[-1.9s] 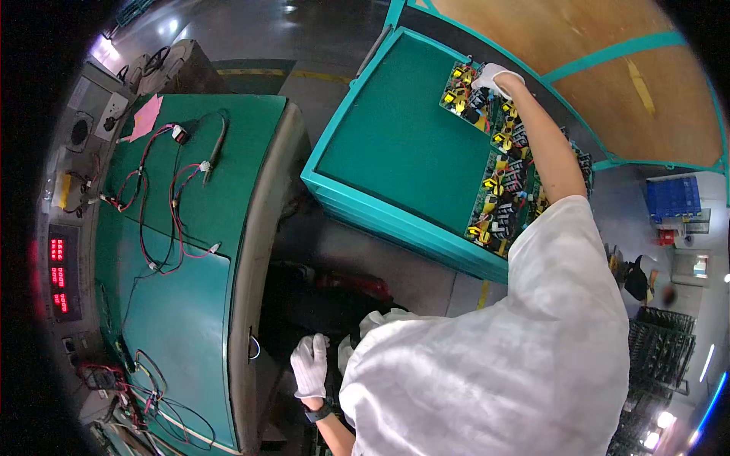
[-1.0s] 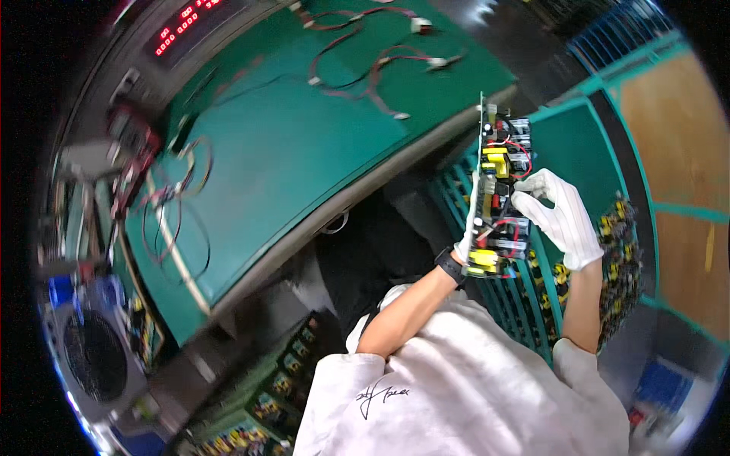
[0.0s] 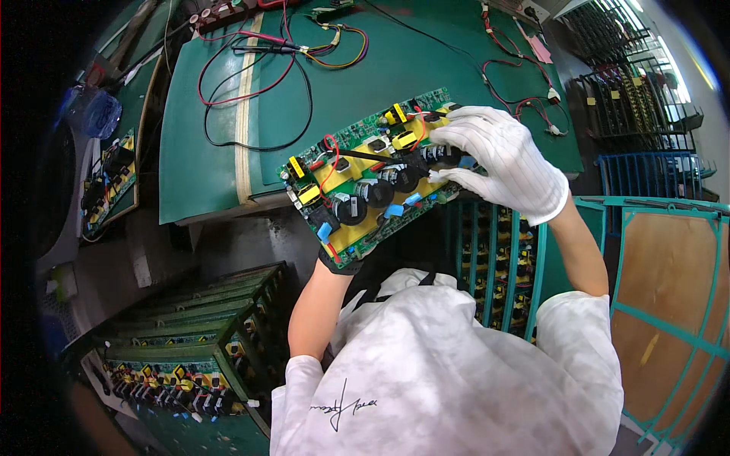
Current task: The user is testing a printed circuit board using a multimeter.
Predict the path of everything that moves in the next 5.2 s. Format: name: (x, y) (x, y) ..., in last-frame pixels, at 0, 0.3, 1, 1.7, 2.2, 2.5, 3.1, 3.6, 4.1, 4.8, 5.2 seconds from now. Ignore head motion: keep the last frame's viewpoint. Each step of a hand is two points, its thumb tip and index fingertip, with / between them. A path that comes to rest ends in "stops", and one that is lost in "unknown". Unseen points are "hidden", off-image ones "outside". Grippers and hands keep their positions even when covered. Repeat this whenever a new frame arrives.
green and yellow circuit board: (374, 177) (378, 172) (409, 121) (394, 116) (388, 116) (396, 112) stops
multicolored test wire harness: (314, 52) (314, 52) (314, 52) (307, 54) (337, 57) (342, 49) (314, 24) (311, 40) (306, 49) (297, 50) (294, 56)
left hand: (356, 171)/(387, 146) (352, 183)/(383, 154) (265, 85)/(275, 81) (274, 55)/(296, 38) (331, 30)/(339, 23) (351, 23)/(356, 20) outside (301, 58)/(309, 48) (317, 82)/(332, 60) (278, 48)/(279, 46) (282, 42)/(285, 44)
right hand: (446, 172)/(440, 135) (440, 171)/(438, 138) (459, 127)/(464, 105) (440, 116)/(444, 94) (431, 115)/(435, 91) (451, 113)/(458, 85) (485, 136)/(485, 127) (474, 134)/(475, 124) (473, 134)/(475, 127) (329, 72)/(328, 56) (328, 79)/(324, 67)

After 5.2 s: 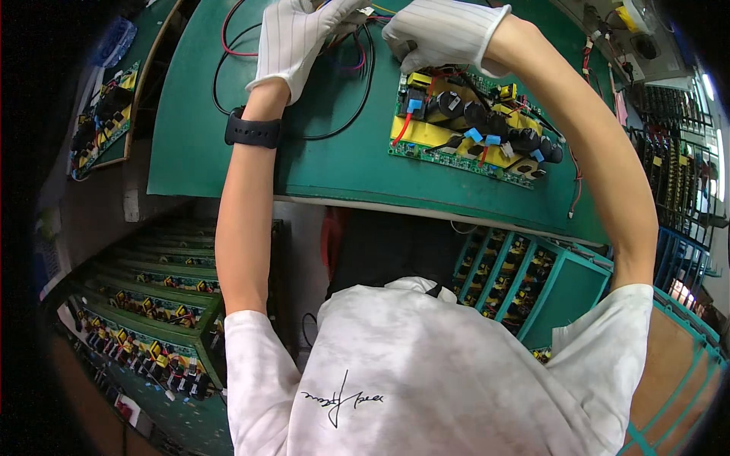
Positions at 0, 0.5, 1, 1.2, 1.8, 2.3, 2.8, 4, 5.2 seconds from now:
multicolored test wire harness: (370, 17) (371, 18) (372, 19) (373, 20) (372, 18) (375, 17) (375, 13) (376, 13) (389, 15)
left hand: outside (369, 0)/(367, 2) (367, 0)/(367, 4) (365, 1)/(367, 3) (365, 3)/(367, 4) (366, 11)/(369, 11) (372, 57)/(394, 48) (356, 55)/(398, 57) (357, 43)/(384, 48)
right hand: (404, 62)/(403, 44) (413, 60)/(417, 57) (414, 61)/(421, 55) (413, 62)/(420, 56) (416, 57)/(415, 55) (407, 61)/(410, 55) (581, 190)/(577, 177) (567, 192)/(560, 178) (565, 191)/(558, 178)

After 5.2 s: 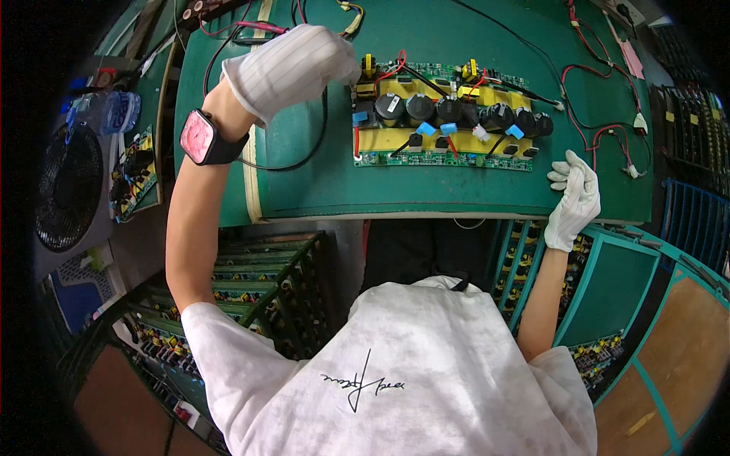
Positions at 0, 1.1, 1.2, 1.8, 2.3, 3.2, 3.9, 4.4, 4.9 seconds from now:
multicolored test wire harness: (336, 32) (339, 34) (338, 34) (338, 37) (322, 37) hidden (319, 31) stops
red and black power cable with white connector: (632, 171) (632, 171) (632, 171) (632, 171) (632, 171) (632, 171) (632, 171) (626, 170) (673, 163)
left hand: (315, 69)/(342, 65) (320, 70)/(342, 65) (320, 69)/(342, 65) (319, 72)/(349, 70) (325, 77)/(350, 70) (385, 42)/(402, 36) (411, 81)/(416, 67) (421, 26)/(426, 16) (440, 44)/(458, 19)

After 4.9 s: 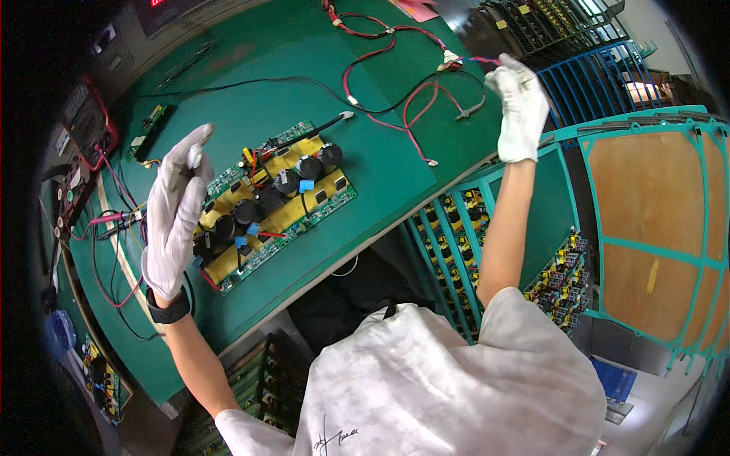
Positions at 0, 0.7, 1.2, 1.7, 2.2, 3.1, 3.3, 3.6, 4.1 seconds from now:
red and black power cable with white connector: (497, 71) (248, 91) (251, 112) (250, 131) (258, 120) (248, 140) (248, 144) (249, 147) (241, 156)
left hand: (201, 176)/(208, 135) (207, 161)/(213, 142) (204, 147)/(207, 144) (218, 157)/(224, 161) (212, 155)/(222, 163) (217, 166)/(226, 176) (221, 169)/(228, 177) stops
right hand: (499, 70)/(499, 60) (242, 110)/(231, 86) (251, 122)/(235, 102) (260, 134)/(232, 115) (255, 140)/(233, 109) (245, 152)/(225, 131) (247, 150)/(226, 133) (248, 151)/(228, 136) (239, 161)/(222, 147)

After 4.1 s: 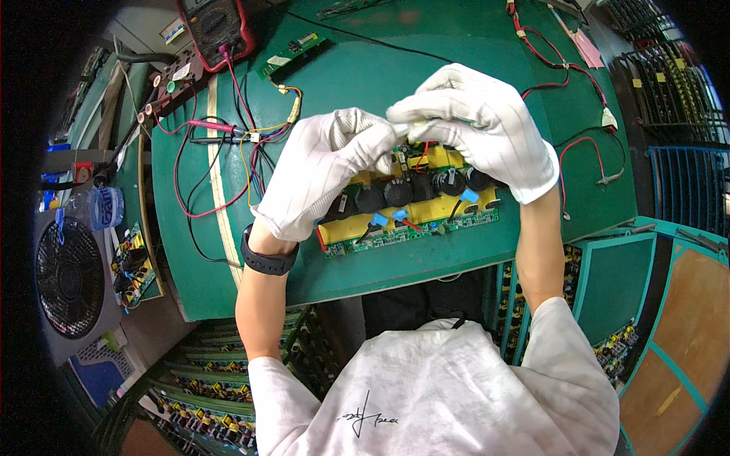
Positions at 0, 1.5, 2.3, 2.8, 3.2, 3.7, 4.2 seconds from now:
red and black power cable with white connector: (407, 129) (451, 125) stops
gray test probe with red ground lead: (613, 177) (613, 177) (613, 177) (605, 177) (629, 228) (467, 281) (445, 278)
left hand: (393, 132)/(389, 145) (266, 53)/(286, 45) (572, 202)/(545, 184) (580, 231)/(569, 228) (486, 273)/(491, 276) (361, 260)/(375, 250) (356, 258)/(363, 246)
right hand: (413, 138)/(399, 114) (604, 172)/(613, 157) (603, 115)/(605, 111) (596, 151)/(593, 165) (628, 197)/(609, 188) (435, 252)/(436, 237) (411, 254)/(416, 247)

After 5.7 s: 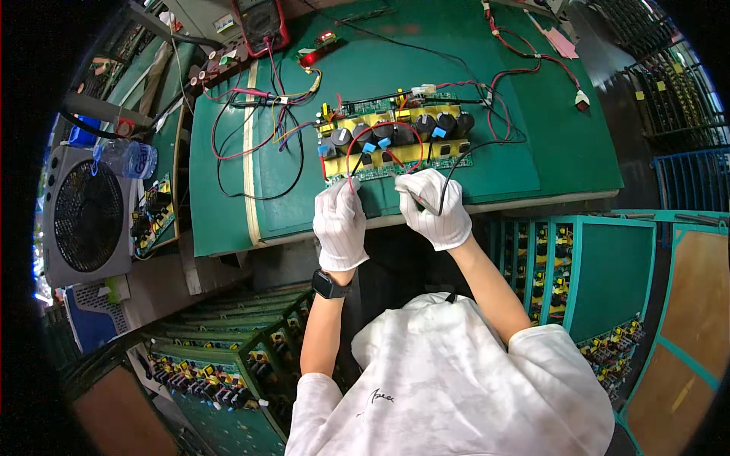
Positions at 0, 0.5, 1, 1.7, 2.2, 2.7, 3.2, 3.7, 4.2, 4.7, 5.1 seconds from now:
gray test probe with red ground lead: (421, 201) (433, 208) (427, 122) (396, 60) (400, 77) (386, 61) (387, 77) (390, 66) (577, 129) (582, 156) (582, 156)
left hand: (350, 192)/(355, 182) (365, 203)/(365, 190) (344, 190)/(348, 179) (350, 189)/(350, 179) (361, 202)/(358, 193) (350, 188)/(350, 179) (359, 195)/(357, 185) (355, 193)/(356, 186) (529, 161)/(526, 142) (504, 174)/(494, 146) (474, 229)/(471, 206)
right hand: (401, 191)/(400, 182) (416, 197)/(412, 193) (413, 128)/(417, 117) (391, 86)/(392, 79) (393, 93)/(405, 95) (374, 79)/(381, 80) (381, 92)/(392, 86) (380, 79)/(385, 78) (572, 124)/(566, 124) (598, 113)/(606, 120) (577, 105)/(578, 97)

